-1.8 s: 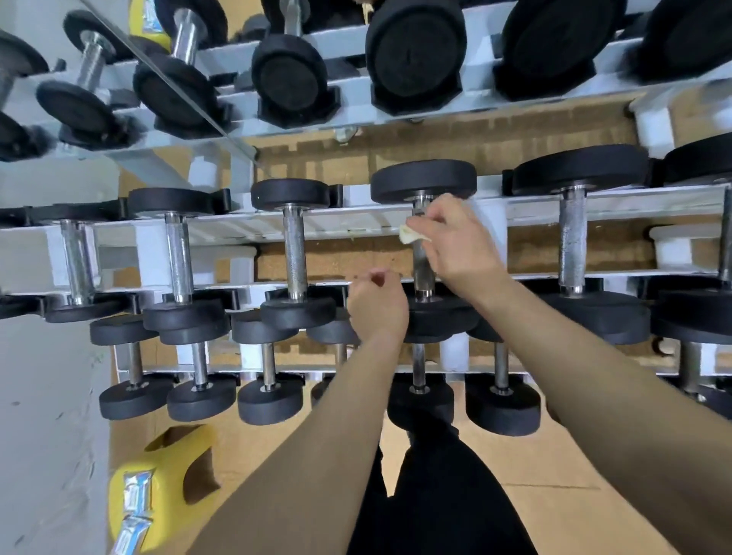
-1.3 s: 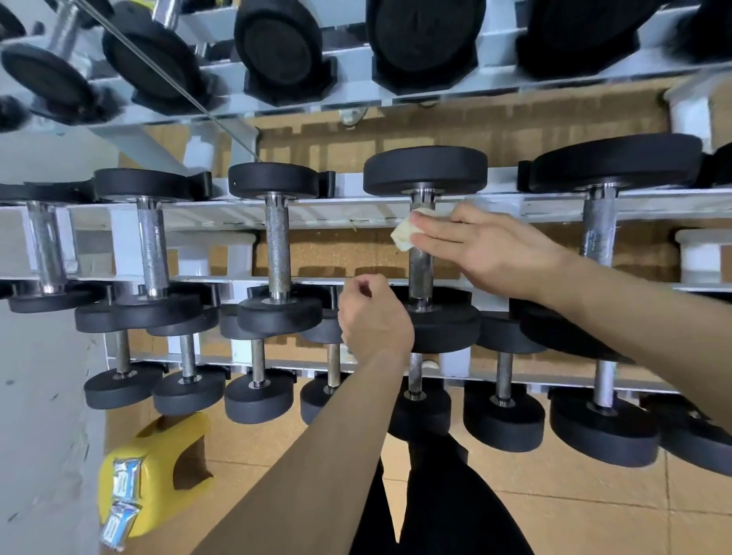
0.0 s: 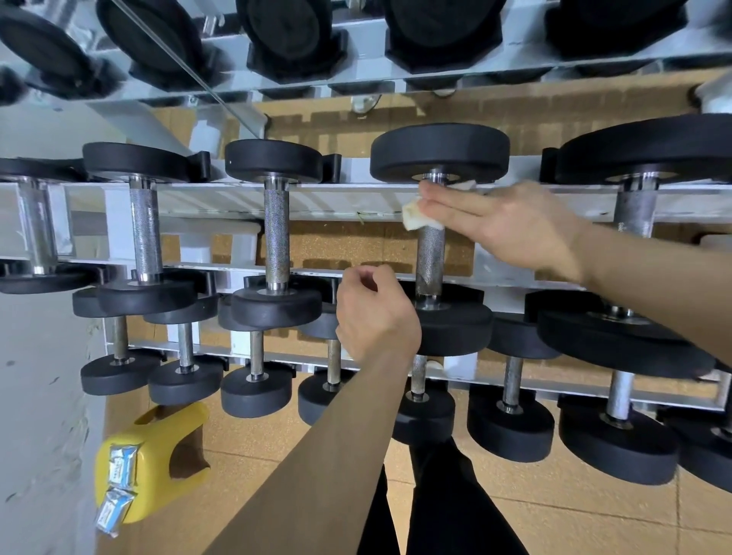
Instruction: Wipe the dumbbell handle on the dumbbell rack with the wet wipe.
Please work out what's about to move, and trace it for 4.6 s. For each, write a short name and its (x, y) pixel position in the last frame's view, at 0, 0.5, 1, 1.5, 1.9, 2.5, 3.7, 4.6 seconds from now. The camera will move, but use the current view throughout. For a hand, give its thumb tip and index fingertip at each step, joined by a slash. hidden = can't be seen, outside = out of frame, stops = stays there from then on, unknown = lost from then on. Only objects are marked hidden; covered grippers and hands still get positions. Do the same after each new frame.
white wet wipe: (420, 216) (427, 235) (428, 269) (427, 254) (439, 253) (427, 236) (456, 205) (413, 208)
left hand: (375, 271)/(384, 277) (371, 269)/(385, 272) (365, 269)/(381, 265) (361, 272)/(380, 268) (352, 281)/(370, 274) (354, 279)/(374, 267) (361, 272)/(377, 268) (409, 202)/(416, 218)
right hand: (490, 210)/(427, 209) (487, 257)/(424, 253) (436, 311)/(385, 315) (431, 284)/(388, 282) (471, 274)/(432, 273) (482, 246)/(432, 225) (467, 201)/(467, 201) (484, 252)/(474, 238)

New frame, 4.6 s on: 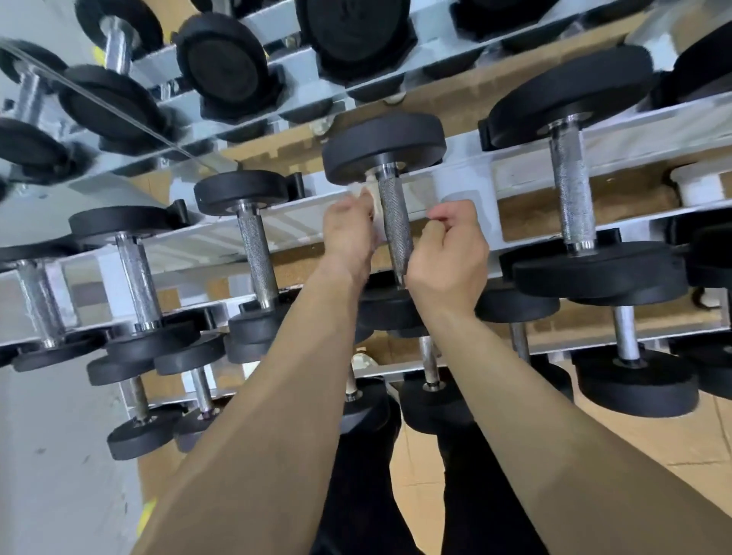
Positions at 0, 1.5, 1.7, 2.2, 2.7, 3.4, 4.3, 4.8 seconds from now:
white wet wipe: (373, 201) (375, 219) (379, 215) (379, 221) (405, 214) (442, 205) (391, 221) (363, 230)
left hand: (368, 197)/(377, 209) (368, 212)/(371, 233) (372, 205)/(380, 222) (375, 229)/(389, 238) (394, 208)/(395, 213) (410, 215)/(409, 217) (426, 247)/(419, 249) (353, 228)/(354, 229)
right hand: (441, 222)/(430, 212) (441, 225)/(424, 226) (440, 221)/(425, 226) (443, 219)/(427, 223) (458, 277)/(455, 259) (461, 281)/(459, 264) (461, 283)/(452, 273) (457, 278)/(444, 271)

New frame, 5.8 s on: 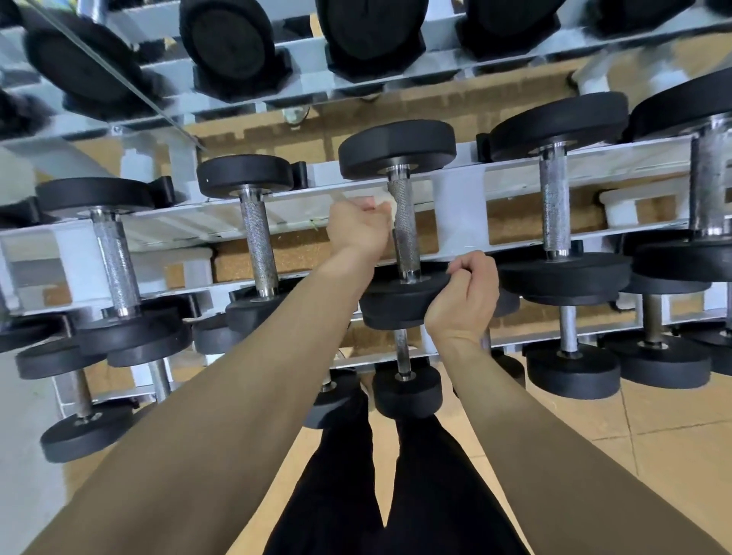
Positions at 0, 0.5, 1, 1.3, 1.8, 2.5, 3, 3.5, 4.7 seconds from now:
white wet wipe: (387, 207) (408, 249) (428, 301) (435, 332) (572, 317) (686, 211) (660, 218) (560, 181) (541, 211)
left hand: (385, 210)/(389, 214) (404, 248)/(396, 254) (416, 307)/(428, 283) (445, 311)/(447, 291) (553, 296)/(556, 283) (658, 229)/(649, 193) (617, 239)/(605, 226) (527, 238)/(536, 239) (539, 244)/(546, 238)
right hand: (460, 276)/(449, 275) (458, 271)/(445, 271) (455, 282)/(431, 289) (452, 318)/(448, 313) (595, 305)/(625, 316) (728, 213)/(704, 191) (712, 199)/(662, 200) (575, 234)/(564, 223) (580, 235)/(543, 235)

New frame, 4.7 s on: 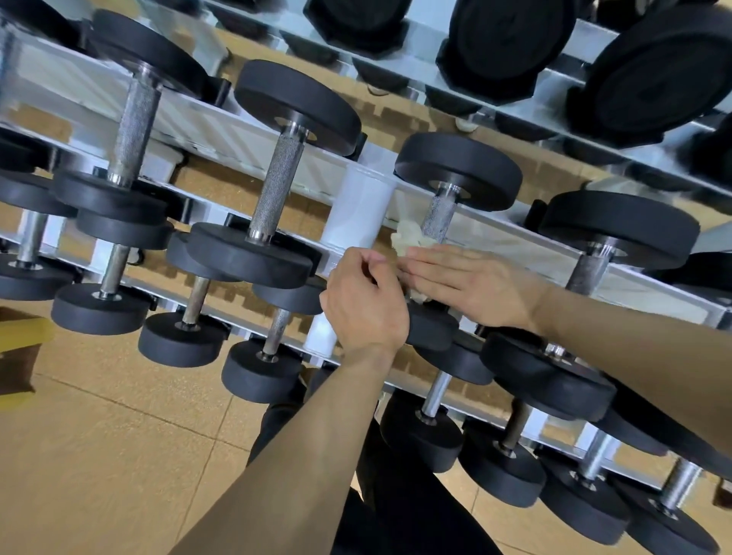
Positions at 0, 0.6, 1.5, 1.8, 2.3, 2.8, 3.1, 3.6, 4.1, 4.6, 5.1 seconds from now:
white wet wipe: (412, 243) (422, 247) (421, 245) (424, 269) (474, 271) (459, 268) (424, 233) (421, 239) (418, 243) (418, 253) (419, 240)
left hand: (374, 263)/(386, 262) (372, 265)/(384, 261) (372, 264)/(386, 263) (372, 262)/(387, 262) (443, 251)/(444, 236) (402, 207)/(413, 201) (362, 202)/(368, 198) (370, 230)/(383, 220) (373, 249)/(367, 231) (356, 243)/(360, 230) (358, 241)/(367, 240)
right hand: (431, 283)/(405, 268) (441, 295)/(410, 275) (443, 291)/(405, 268) (436, 256)/(423, 252) (488, 260)/(471, 252) (484, 257)/(446, 251) (485, 246)/(471, 242) (467, 237)/(465, 226) (484, 245)/(527, 237) (399, 205)/(403, 218) (390, 234)/(397, 245)

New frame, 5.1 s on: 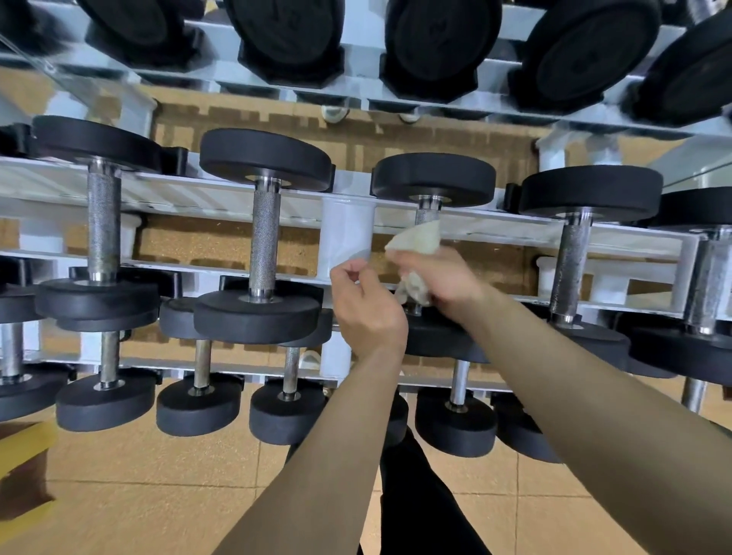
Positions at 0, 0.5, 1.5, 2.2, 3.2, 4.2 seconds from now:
white wet wipe: (414, 254) (430, 238) (422, 252) (421, 258) (420, 259) (440, 264)
left hand: (358, 271)/(366, 268) (361, 269)/(373, 267) (365, 265)/(377, 269) (364, 262)/(378, 266) (404, 259)/(401, 251) (459, 271)/(436, 264)
right hand: (386, 256)/(394, 264) (402, 199)/(420, 213) (391, 249)/(401, 257) (391, 263)/(395, 272) (442, 285)/(444, 253) (490, 274)/(499, 265)

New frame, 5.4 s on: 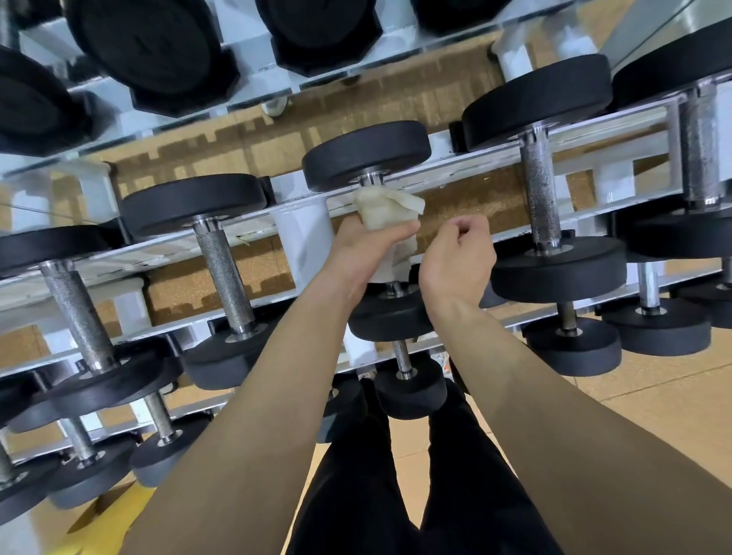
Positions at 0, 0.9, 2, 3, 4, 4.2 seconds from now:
white wet wipe: (388, 223) (394, 243) (371, 233) (381, 226) (364, 251) (386, 270)
left hand: (415, 230)/(400, 223) (431, 230)/(423, 236) (375, 202)/(383, 224) (430, 230)/(406, 244) (362, 260)/(359, 286) (378, 300)/(390, 287)
right hand: (456, 227)/(445, 224) (458, 223)/(442, 227) (466, 214)/(441, 232) (465, 209)/(439, 230) (436, 219)/(424, 218) (415, 220)/(391, 226)

